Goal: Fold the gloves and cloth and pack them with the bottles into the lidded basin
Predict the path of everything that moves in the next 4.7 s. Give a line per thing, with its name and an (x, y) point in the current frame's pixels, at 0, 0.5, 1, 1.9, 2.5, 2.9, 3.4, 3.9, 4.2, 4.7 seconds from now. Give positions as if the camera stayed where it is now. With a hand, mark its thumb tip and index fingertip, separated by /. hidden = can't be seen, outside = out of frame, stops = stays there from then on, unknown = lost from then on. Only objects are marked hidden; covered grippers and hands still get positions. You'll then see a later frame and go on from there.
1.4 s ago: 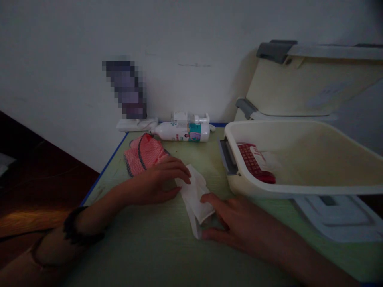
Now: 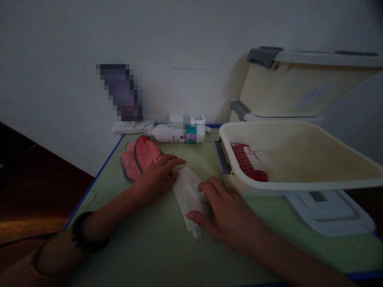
white rubber glove: (189, 196) (187, 190) (181, 188) (178, 190) (179, 191) (180, 190) (185, 191) (191, 191) (191, 191) (195, 192)
left hand: (178, 174)/(186, 164) (174, 173)/(174, 167) (175, 171)/(176, 166) (181, 176)/(181, 172) (175, 181)/(178, 179) (170, 188)/(176, 187) (176, 201)/(182, 183) (179, 194)/(182, 186) (179, 186)/(180, 186) (173, 193)/(190, 185)
right hand: (189, 214)/(197, 196) (194, 224)/(195, 222) (195, 207)/(194, 206) (188, 183)/(181, 171) (190, 189)/(183, 184) (196, 199)/(189, 190) (198, 217)/(191, 193) (209, 212)/(199, 197) (214, 207)/(201, 195) (209, 197)/(206, 191)

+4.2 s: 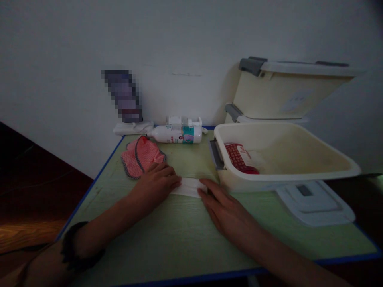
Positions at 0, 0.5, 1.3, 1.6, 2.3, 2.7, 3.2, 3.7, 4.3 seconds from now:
white rubber glove: (189, 187) (193, 188) (191, 188) (189, 186) (172, 182) (170, 189) (172, 187) (174, 188) (169, 184)
left hand: (177, 183)/(178, 183) (171, 189)/(187, 181) (170, 190)/(187, 182) (167, 193)/(183, 184) (165, 183)/(174, 189) (165, 183)/(171, 182) (165, 183)/(170, 177) (164, 184)/(170, 171) (156, 181)/(167, 168)
right hand: (210, 201)/(198, 191) (205, 192)/(202, 187) (199, 188)/(200, 182) (198, 185)/(202, 176) (175, 194)/(177, 168) (178, 197)/(173, 175) (182, 183)/(172, 178) (181, 181)/(178, 180) (173, 176)/(173, 175)

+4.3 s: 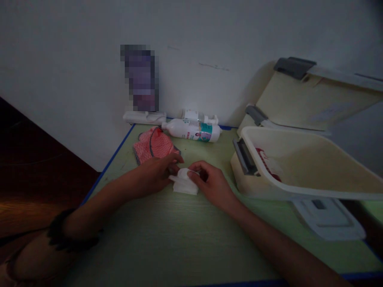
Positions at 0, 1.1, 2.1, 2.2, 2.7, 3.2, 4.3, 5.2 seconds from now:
white rubber glove: (185, 183) (185, 183) (186, 182) (185, 184) (189, 183) (194, 188) (361, 148) (304, 143)
left hand: (171, 178)/(183, 165) (177, 178)/(182, 180) (178, 183)/(182, 180) (182, 178)/(185, 179) (182, 180)/(185, 184) (190, 195)/(194, 189) (368, 156)/(325, 163) (319, 148)/(289, 154)
right hand: (190, 174)/(189, 173) (195, 200)/(189, 195) (193, 194)/(187, 194) (194, 194)/(187, 194) (196, 187)/(194, 175) (206, 193)/(203, 183) outside/(382, 137) (328, 136)/(315, 131)

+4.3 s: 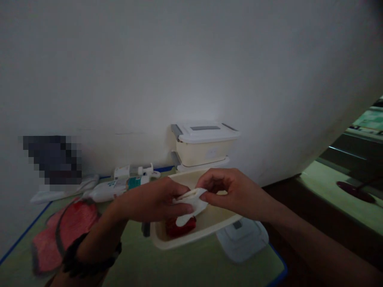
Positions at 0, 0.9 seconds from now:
white rubber glove: (193, 203) (171, 203)
left hand: (192, 211)/(185, 216) (181, 204)/(173, 209)
right hand: (201, 196)/(198, 193) (178, 197)/(170, 196)

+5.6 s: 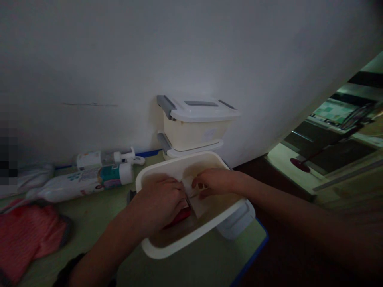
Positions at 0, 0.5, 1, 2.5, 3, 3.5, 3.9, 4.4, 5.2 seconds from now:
white rubber glove: (193, 195) (141, 215) stops
cream plastic basin: (191, 206) (188, 201) (132, 220) (125, 226) (130, 227) (127, 230) (119, 259) stops
white lid with grey handle: (237, 221) (237, 221) (237, 221) (237, 221) (222, 202) (226, 200) (230, 199) (176, 218) hidden
right hand: (200, 196)/(193, 189) (202, 182)/(198, 182) (148, 195)/(146, 197) (139, 193)/(140, 195) (207, 178)/(208, 172) unknown

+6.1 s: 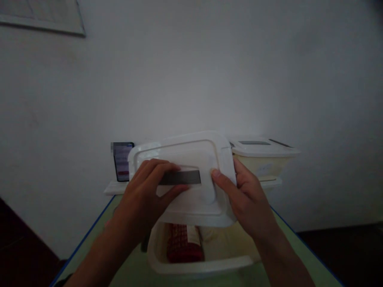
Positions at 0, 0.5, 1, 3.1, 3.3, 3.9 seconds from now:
white lid with grey handle: (181, 177) (184, 180) (184, 183) (207, 212) (211, 217) (209, 218)
left hand: (184, 185)/(181, 172) (179, 196)/(164, 181) (179, 195)/(164, 187) unknown
right hand: (215, 170)/(211, 169) (217, 172)/(214, 171) (215, 173)/(213, 165) (236, 179)/(228, 172) (235, 184)/(229, 177) (232, 185)/(231, 178)

